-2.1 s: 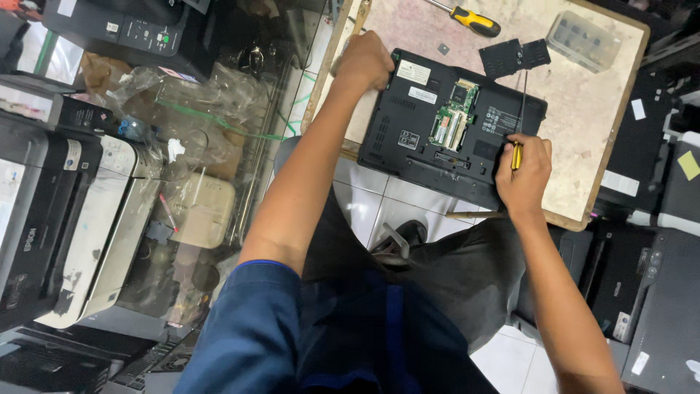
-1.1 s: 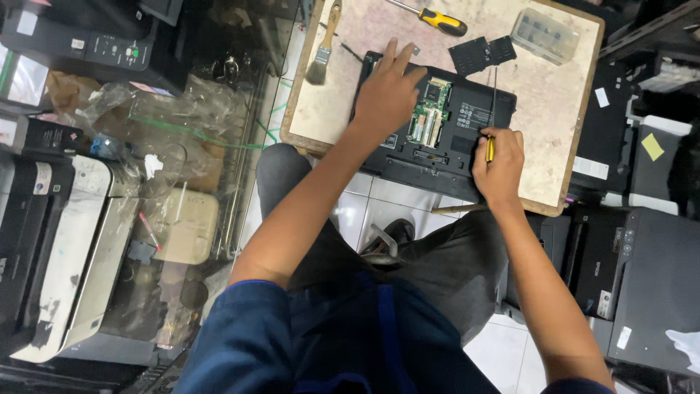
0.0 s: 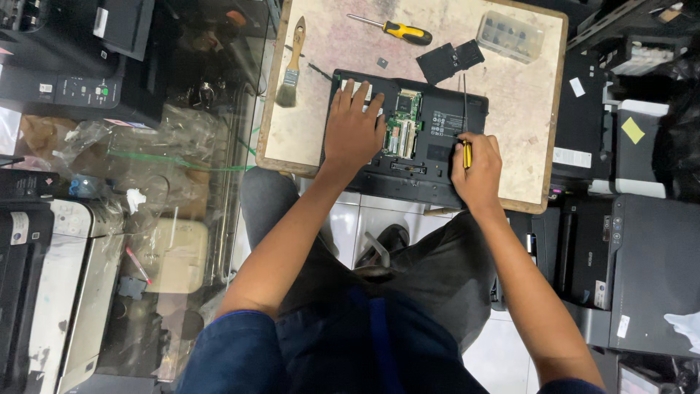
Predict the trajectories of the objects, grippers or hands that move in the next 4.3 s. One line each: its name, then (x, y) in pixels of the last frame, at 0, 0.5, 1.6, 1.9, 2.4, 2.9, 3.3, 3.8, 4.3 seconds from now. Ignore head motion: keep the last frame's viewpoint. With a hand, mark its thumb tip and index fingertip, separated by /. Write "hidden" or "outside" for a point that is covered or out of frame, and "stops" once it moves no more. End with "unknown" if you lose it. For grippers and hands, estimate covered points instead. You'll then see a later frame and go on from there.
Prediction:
left hand: (381, 115)/(381, 95) (379, 115)/(385, 96) (378, 115)/(386, 95) (379, 116)/(385, 96) (381, 113)/(385, 95) (351, 185)/(395, 108) (348, 182)/(400, 106) stops
right hand: (460, 145)/(459, 140) (462, 145)/(460, 139) (462, 143)/(460, 139) (463, 144)/(460, 139) (456, 143)/(455, 141) (458, 143)/(455, 141) (457, 145)/(455, 141) (456, 141)/(451, 140) (475, 137)/(467, 135)

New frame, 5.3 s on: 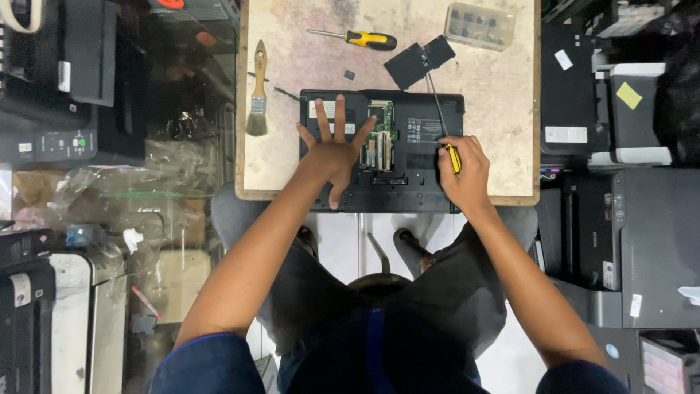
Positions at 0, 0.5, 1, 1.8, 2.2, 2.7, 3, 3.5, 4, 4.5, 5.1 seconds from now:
pair of thin yellow-handled screwdrivers: (447, 137) (432, 125) (438, 121) (446, 113) (427, 119) (414, 121) (419, 108) stops
vented laptop cover panel: (420, 62) (420, 62) (431, 54) outside (398, 32) (305, 80) (310, 93) (288, 96) (293, 96) (307, 105) (330, 119)
wooden-handled paintbrush: (258, 90) (258, 90) (258, 90) (258, 90) (258, 90) (258, 90) (258, 90) (253, 88) (251, 82) (395, 69) (361, 123)
left hand: (326, 198)/(378, 119) (346, 201)/(376, 116) (420, 82)/(406, 60) (403, 29)/(403, 18) (368, 59)/(396, 64) (286, 102)/(313, 96) (291, 115)/(312, 108) (274, 121)/(295, 106) (279, 121)/(303, 106) (296, 124)/(325, 102) (305, 126)/(349, 129)
right hand: (443, 147)/(439, 143) (424, 132)/(421, 131) (437, 127)/(432, 124) (449, 124)/(443, 122) (424, 131)/(426, 131) (399, 145)/(407, 129) (391, 93)/(397, 73) (274, 91)/(249, 60) (280, 64)/(278, 53) (407, 23)/(420, 34) (370, 111)/(369, 110)

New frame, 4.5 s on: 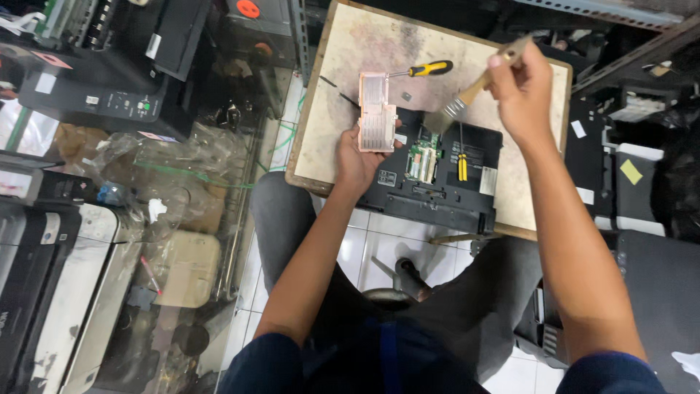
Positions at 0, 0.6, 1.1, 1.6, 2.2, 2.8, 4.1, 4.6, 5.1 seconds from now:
vented laptop cover panel: (375, 112) (401, 129) (398, 126) (398, 126) (401, 124) (390, 127) (392, 123) (397, 125) (404, 151)
wooden-handled paintbrush: (475, 89) (440, 124) (446, 125) (473, 92) (424, 146) (461, 102) (434, 137) (441, 132) (458, 126)
left hand: (361, 126)/(389, 113) (374, 127)/(410, 138) (372, 126)/(405, 131) (371, 125)/(404, 129) (373, 125)/(397, 135) (363, 125)/(398, 129) (365, 120)/(396, 124) (385, 127)/(393, 126) (383, 146)/(373, 137)
right hand: (492, 55)/(498, 67) (449, 118)/(446, 118) (445, 126)/(443, 122) (485, 94)/(477, 91) (425, 144)/(423, 138) (463, 109)/(466, 109) (438, 131)/(435, 133) (451, 131)/(446, 130) (470, 121)/(468, 122)

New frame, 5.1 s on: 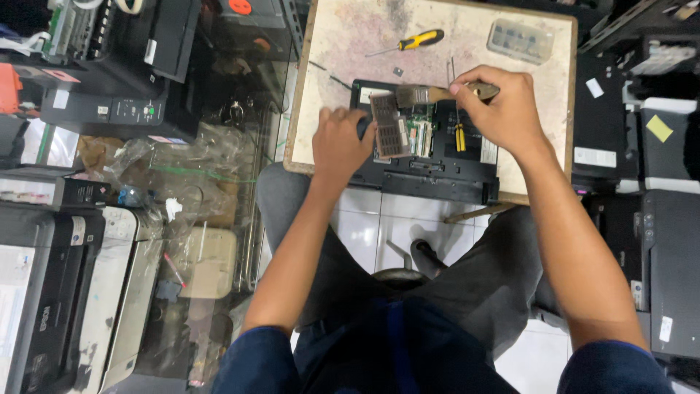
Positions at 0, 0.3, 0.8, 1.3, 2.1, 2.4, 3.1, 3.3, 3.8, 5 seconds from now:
wooden-handled paintbrush: (443, 94) (441, 107) (414, 77) (417, 106) (419, 75) (406, 84) (412, 124) (411, 135) (406, 162) (420, 123)
left hand: (373, 124)/(364, 116) (385, 146)/(381, 120) (385, 147)/(375, 112) (383, 145)/(354, 98) (383, 146)/(374, 116) (383, 148)/(376, 123) (374, 141)/(381, 132) (375, 141)/(380, 132) (372, 141)/(381, 128) (382, 145)/(386, 130)
right hand: (455, 87)/(453, 89) (448, 90)/(451, 100) (417, 66)/(411, 73) (422, 86)/(419, 96) (430, 56)/(428, 70) (413, 64)/(413, 80) (415, 97)/(422, 121) (412, 105)/(425, 132) (407, 136)/(417, 153) (427, 102)/(438, 118)

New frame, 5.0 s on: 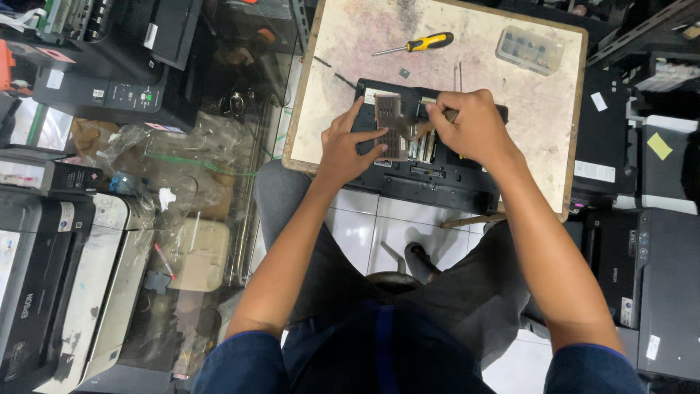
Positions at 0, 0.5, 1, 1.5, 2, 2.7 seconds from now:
wooden-handled paintbrush: (424, 127) (421, 137) (435, 100) (421, 112) (422, 108) (435, 76)
right hand: (433, 106)/(443, 122) (427, 113)/(436, 129) (446, 80)/(449, 101) (430, 87)/(431, 109) (437, 76)/(437, 98) (450, 49)/(457, 79)

